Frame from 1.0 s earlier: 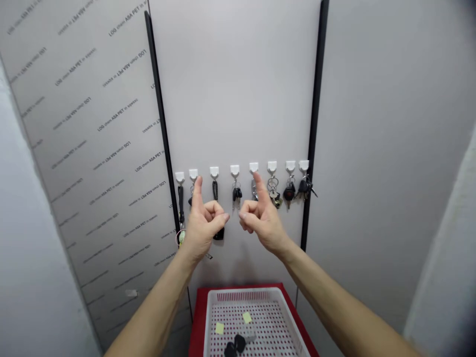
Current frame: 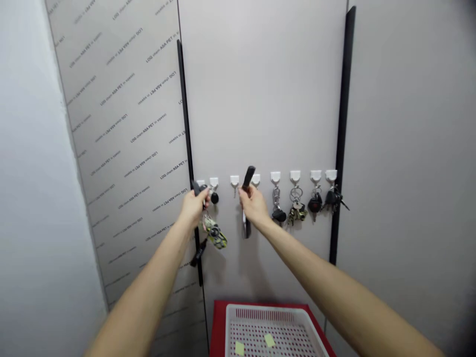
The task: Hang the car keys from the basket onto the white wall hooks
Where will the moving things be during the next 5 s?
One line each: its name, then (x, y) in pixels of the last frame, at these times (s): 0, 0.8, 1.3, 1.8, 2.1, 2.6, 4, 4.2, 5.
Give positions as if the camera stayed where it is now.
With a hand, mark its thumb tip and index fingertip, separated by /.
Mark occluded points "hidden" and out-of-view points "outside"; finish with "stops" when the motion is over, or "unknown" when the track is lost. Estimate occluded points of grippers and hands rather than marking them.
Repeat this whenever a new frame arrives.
black strap keychain with neon green tag and charms: (210, 226) (250, 342) stops
black car fob with braided leather strap: (246, 210) (298, 351) (298, 351) (298, 351) (298, 351) (298, 351) (298, 351) (298, 351) hidden
small black key set: (257, 203) (257, 203) (258, 187) (270, 280) hidden hidden hidden hidden hidden
black keys on a silver clip: (278, 211) (278, 211) (279, 203) (279, 297) hidden hidden hidden hidden hidden
brass key bunch on a large ring: (297, 209) (297, 209) (297, 209) (297, 209) (297, 209) (306, 208) (315, 262) (294, 319) (271, 350)
large black-headed car key set: (315, 202) (315, 202) (315, 202) (315, 202) (315, 202) (324, 195) hidden hidden hidden
bunch of several black-headed keys: (333, 199) (333, 199) (333, 199) (333, 199) (336, 199) (329, 195) (315, 207) (291, 273) hidden
left hand: (211, 188)/(207, 193) (269, 295)/(264, 280) (261, 190)/(262, 195) (274, 288)/(275, 287) (301, 222)/(285, 211) (303, 205)/(307, 211) (298, 231)/(294, 242) (286, 290)/(285, 302) (242, 213)/(255, 242)
right hand: (239, 190)/(236, 193) (282, 259)/(275, 256) (283, 190)/(280, 197) (281, 284)/(277, 284) (336, 205)/(344, 190) (333, 197)/(330, 192) (328, 198)/(312, 195) (305, 270)/(293, 268) (288, 212)/(285, 243)

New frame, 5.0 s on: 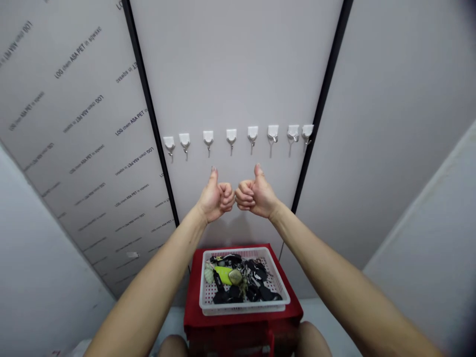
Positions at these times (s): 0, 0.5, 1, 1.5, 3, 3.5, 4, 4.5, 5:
black strap keychain with neon green tag and charms: (221, 274) (221, 274) (225, 276) (228, 271) (229, 261) (217, 245) (193, 223) (180, 201) (174, 201)
left hand: (213, 169)/(225, 196) (209, 181)/(219, 208) (222, 279)/(224, 268) (225, 279)/(226, 267) (229, 244)/(226, 230) (217, 234)/(210, 220) (188, 187)/(190, 185) (171, 166)/(173, 168) (169, 181)/(168, 174)
right hand: (260, 165)/(254, 194) (247, 176)/(247, 204) (227, 277)/(225, 270) (246, 271)/(240, 271) (229, 240)/(221, 226) (226, 217)/(223, 209) (187, 173)/(194, 167) (167, 152)/(166, 154) (171, 175)/(166, 170)

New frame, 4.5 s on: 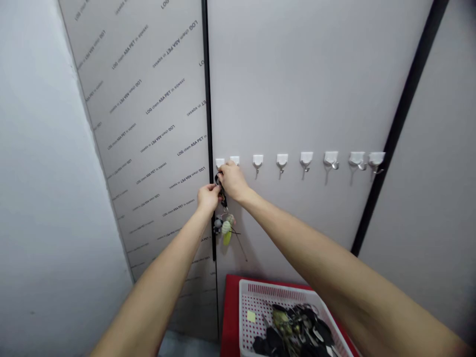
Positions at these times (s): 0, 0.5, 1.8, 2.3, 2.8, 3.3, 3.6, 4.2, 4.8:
brass key bunch on a large ring: (281, 319) (281, 319) (271, 294) (269, 284) (243, 215) (235, 192) stops
left hand: (222, 185)/(223, 187) (219, 199)/(218, 192) (276, 288)/(273, 274) (263, 275)/(260, 260) (246, 203)/(240, 199) (230, 180)/(232, 176) (243, 227)/(246, 219) (282, 329)/(283, 324) (283, 270)/(287, 263)
right hand: (220, 172)/(218, 173) (226, 195)/(219, 189) (298, 320)/(282, 302) (278, 271)/(276, 278) (251, 195)/(252, 198) (240, 176)/(235, 173) (261, 222)/(256, 219) (299, 328)/(291, 319) (291, 282)/(279, 279)

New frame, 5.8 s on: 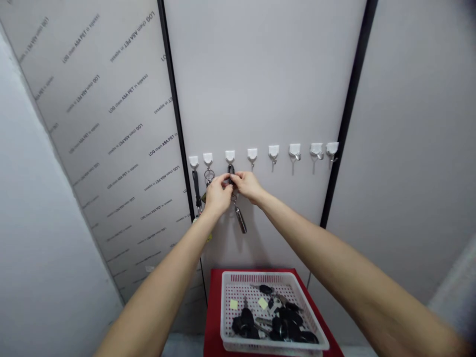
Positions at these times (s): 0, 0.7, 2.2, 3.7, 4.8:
small black key set: hidden hidden (243, 272) (253, 178) (253, 178)
left hand: (230, 186)/(231, 175) (251, 335)/(256, 315) (238, 258)/(232, 248) (252, 250)/(250, 231) (264, 261)/(266, 253)
right hand: (230, 176)/(227, 183) (272, 329)/(264, 317) (256, 268)/(250, 273) (266, 220)/(260, 217) (266, 250)/(268, 253)

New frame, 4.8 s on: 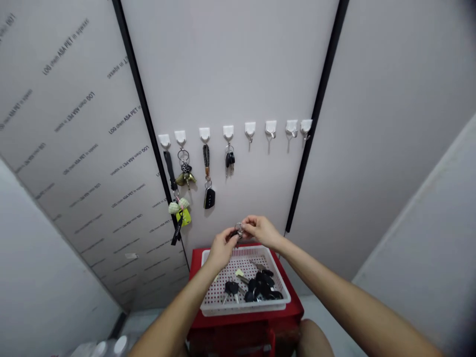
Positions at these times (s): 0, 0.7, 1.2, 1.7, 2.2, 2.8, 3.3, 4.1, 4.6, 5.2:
black and silver keys on a ring: (238, 233) (250, 150) (250, 157) stops
black keys on a silver clip: hidden hidden hidden hidden (239, 257) (233, 250) (257, 210) (270, 170) stops
bunch of several black-headed keys: hidden hidden hidden hidden hidden (269, 284) (269, 284) (269, 284) (263, 280) (255, 256)
left hand: (238, 236)/(241, 229) (250, 166)/(250, 148) (244, 236)/(249, 221) (242, 281)/(246, 283) (232, 253)/(233, 254) (221, 246)/(222, 249) (258, 207)/(263, 208) (269, 180)/(271, 170) (256, 285)/(259, 276) (248, 244)/(249, 247)
right hand: (240, 226)/(242, 229) (256, 138)/(256, 141) (262, 202)/(254, 198) (259, 278)/(259, 282) (244, 280)/(243, 264) (244, 261)/(240, 262) (258, 195)/(259, 195) (276, 151)/(280, 147) (266, 276)/(260, 275) (260, 259)/(252, 261)

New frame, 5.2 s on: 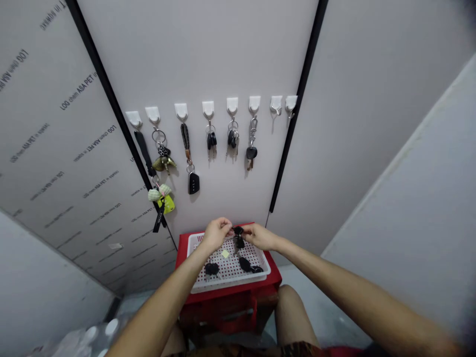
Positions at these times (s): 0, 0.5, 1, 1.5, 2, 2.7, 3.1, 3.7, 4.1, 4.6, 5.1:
large black-headed car key set: (248, 266) (248, 266) (248, 266) (248, 266) (245, 264) (255, 203) (292, 127) (288, 132) stops
bunch of several black-headed keys: (238, 236) (245, 212) (281, 123) (273, 130) stops
left hand: (232, 225)/(232, 229) (231, 208)/(231, 208) (280, 139)/(281, 119) (272, 155)/(275, 136) (238, 269)/(244, 258) (241, 215)/(248, 202) (288, 152)/(290, 131) (246, 221)/(253, 212) (207, 273)/(210, 273) (204, 264)/(209, 263) (205, 167)/(180, 125)
right hand: (243, 238)/(236, 240) (249, 208)/(249, 212) (285, 113)/(282, 117) (287, 122)/(281, 118) (254, 271)/(252, 264) (257, 194)/(257, 197) (299, 115)/(298, 118) (302, 125)/(298, 129) (249, 231)/(244, 237) (243, 248)/(236, 250) (219, 162)/(237, 120)

